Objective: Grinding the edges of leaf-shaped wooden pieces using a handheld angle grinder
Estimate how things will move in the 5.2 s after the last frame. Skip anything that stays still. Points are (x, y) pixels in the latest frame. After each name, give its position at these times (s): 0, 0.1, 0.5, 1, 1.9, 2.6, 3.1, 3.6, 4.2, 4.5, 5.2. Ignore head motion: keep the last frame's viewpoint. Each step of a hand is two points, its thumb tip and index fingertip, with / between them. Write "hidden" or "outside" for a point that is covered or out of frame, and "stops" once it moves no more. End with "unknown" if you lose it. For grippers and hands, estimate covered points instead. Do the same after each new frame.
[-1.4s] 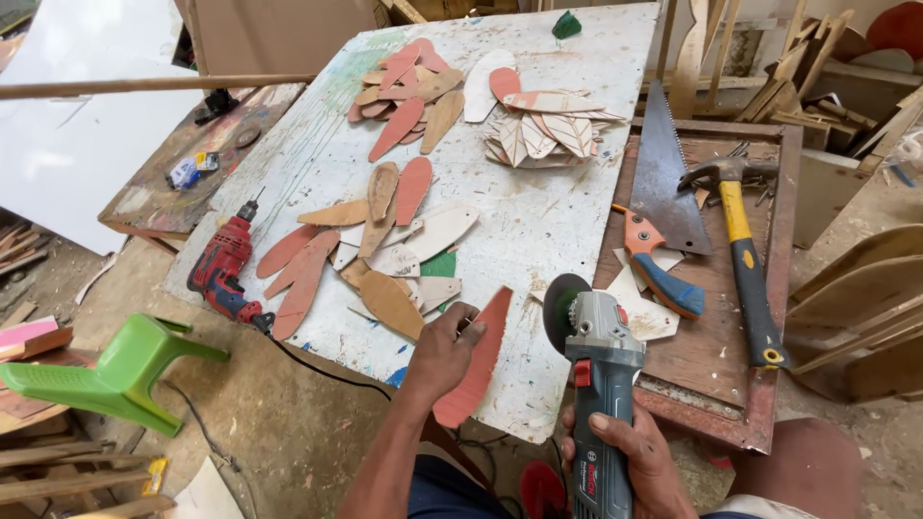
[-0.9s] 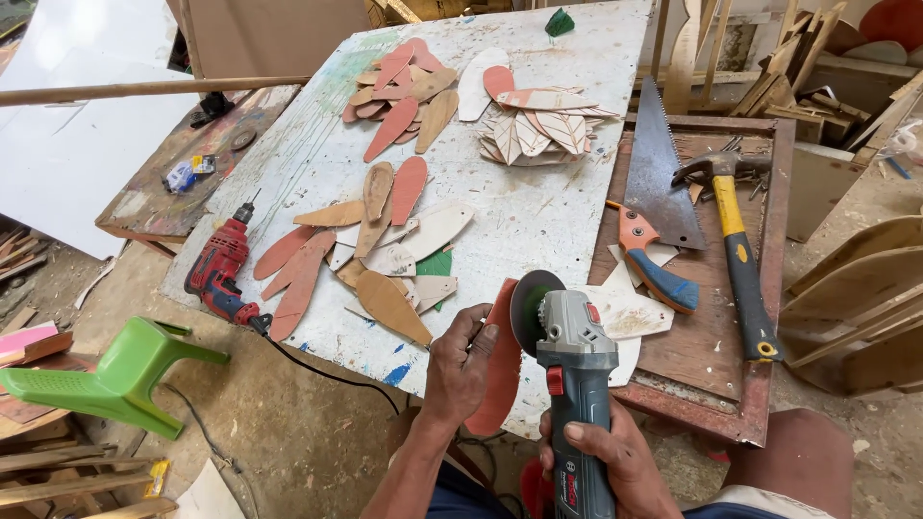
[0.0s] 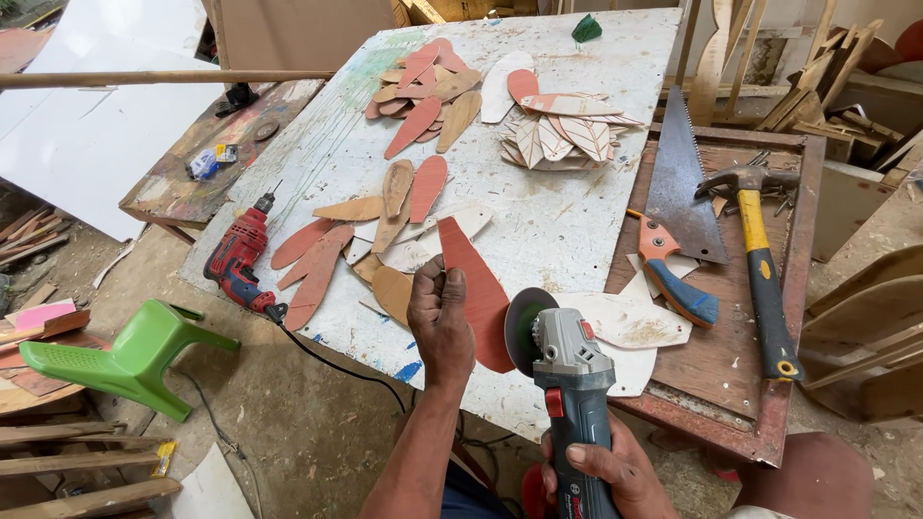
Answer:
red and tan leaf-shaped wooden piece: (477, 296) (472, 292) (434, 272) (464, 281) (487, 352) (490, 422) (490, 362) (463, 323) (493, 349) (506, 353) (522, 448)
blue and silver angle grinder: (575, 396) (572, 398) (569, 399) (570, 401) (577, 394) (607, 376) (584, 384) (590, 425) (639, 425) (620, 461) (635, 416)
left hand: (455, 274)/(456, 263) (445, 271)/(447, 261) (393, 259)/(392, 251) (436, 243)/(429, 226) (483, 303)/(490, 286) (501, 373)/(517, 355) (476, 336)/(474, 306) (432, 308)/(423, 283) (473, 307)/(485, 293) (489, 308)/(499, 298) (527, 391)/(547, 383)
right hand: (572, 448)/(552, 420) (568, 449)/(552, 420) (564, 449)/(550, 420) (565, 450)/(550, 418) (570, 446)/(554, 415) (597, 422)/(585, 405) (574, 436)/(559, 408) (582, 480)/(570, 443) (632, 476)/(617, 438) (619, 492)/(609, 450) (623, 471)/(608, 448)

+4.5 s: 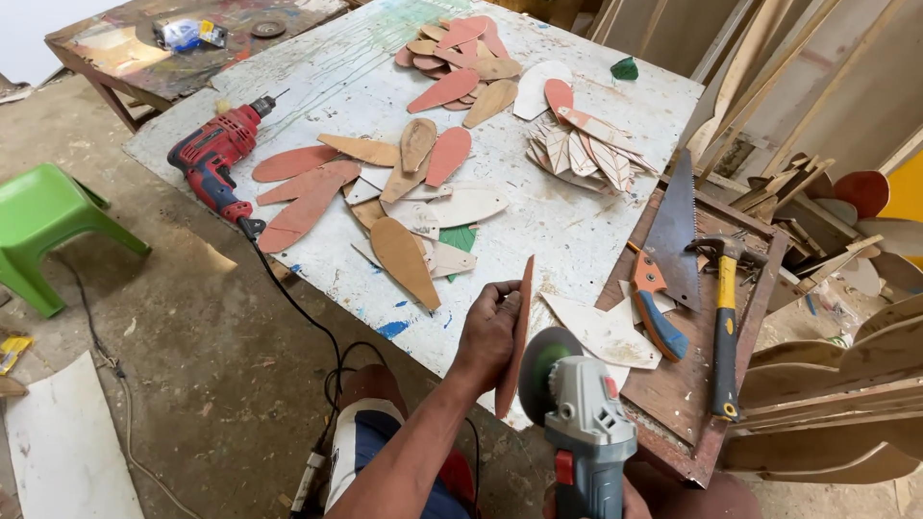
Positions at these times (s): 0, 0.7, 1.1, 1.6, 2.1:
red and tan leaf-shaped wooden piece: (516, 339) (521, 430) (492, 391) (511, 319) (499, 327)
blue and silver angle grinder: (590, 460) (628, 423) (645, 422) (643, 429) (585, 415)
left hand: (515, 291)/(522, 285) (543, 378)/(553, 375) (499, 344)/(556, 347) (497, 312)/(494, 304) (507, 333)/(515, 329)
right hand: (590, 486)/(575, 449) (614, 467)/(590, 446) (628, 456)/(610, 443) (633, 469)/(607, 441) (574, 462)/(556, 421)

